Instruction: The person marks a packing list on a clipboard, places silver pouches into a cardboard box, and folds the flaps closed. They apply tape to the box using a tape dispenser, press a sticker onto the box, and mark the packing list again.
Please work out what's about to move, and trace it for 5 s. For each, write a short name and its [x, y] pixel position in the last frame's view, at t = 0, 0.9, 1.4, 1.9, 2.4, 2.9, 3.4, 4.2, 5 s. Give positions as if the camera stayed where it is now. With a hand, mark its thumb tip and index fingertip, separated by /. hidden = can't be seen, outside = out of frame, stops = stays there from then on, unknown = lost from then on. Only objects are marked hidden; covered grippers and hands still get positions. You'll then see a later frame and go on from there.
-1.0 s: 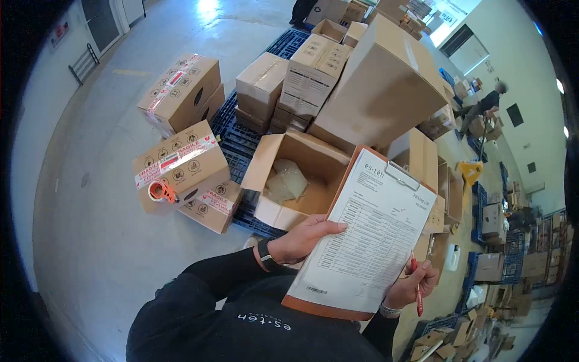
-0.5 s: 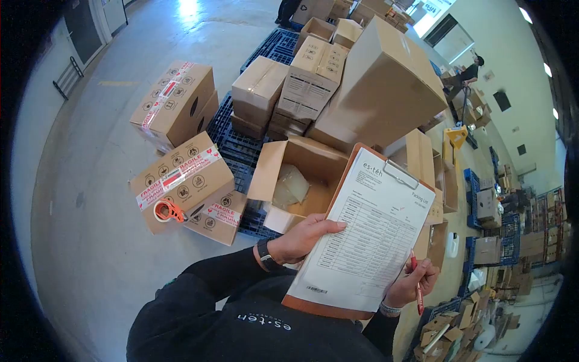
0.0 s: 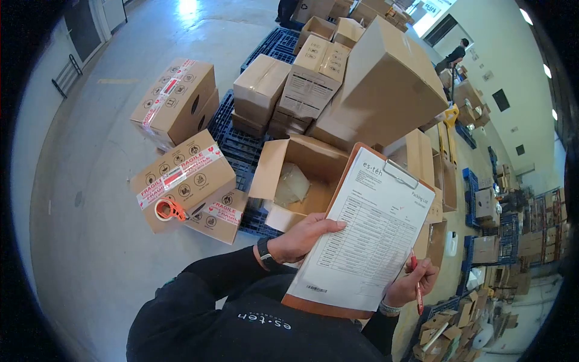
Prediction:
orange clipboard with packing list: [363, 231] [355, 231] [355, 232] [355, 233] [358, 239] [353, 236] [354, 238] [357, 242] [356, 234]
red pen: [417, 282] [413, 285] [412, 285] [412, 286] [410, 283] [409, 282] [408, 283] [406, 295] [422, 299]
left hand: [342, 224]/[355, 223] [335, 225]/[350, 224] [334, 225]/[349, 224] [334, 226]/[349, 224] [323, 223]/[335, 227] [317, 221]/[331, 217] [318, 226]/[332, 216] [321, 227]/[333, 222] [317, 219]/[330, 213]
right hand: [429, 261]/[417, 272] [426, 261]/[413, 271] [425, 262]/[412, 271] [423, 263]/[413, 273] [424, 270]/[410, 269] [416, 265]/[408, 264] [409, 257]/[404, 267] [411, 274]/[405, 284] [432, 288]/[422, 288]

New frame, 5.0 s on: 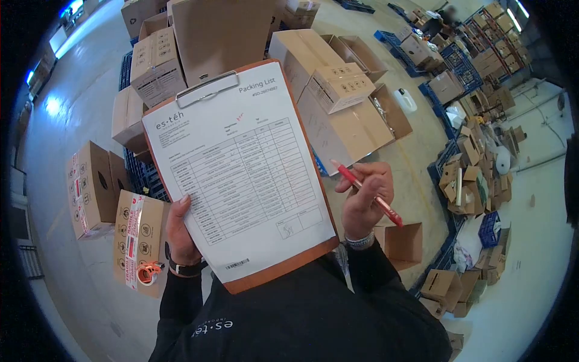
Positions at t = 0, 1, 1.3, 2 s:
orange clipboard with packing list: [242, 176] [249, 171] [255, 166] [267, 156]
red pen: [367, 192] [344, 211] [344, 204] [338, 202]
left hand: [183, 199]/[204, 178] [240, 246]/[245, 218] [152, 156]/[158, 139] [229, 233]/[237, 207]
right hand: [367, 171]/[360, 178] [337, 188]/[311, 193] [317, 192]/[311, 186] [325, 181]/[308, 185]

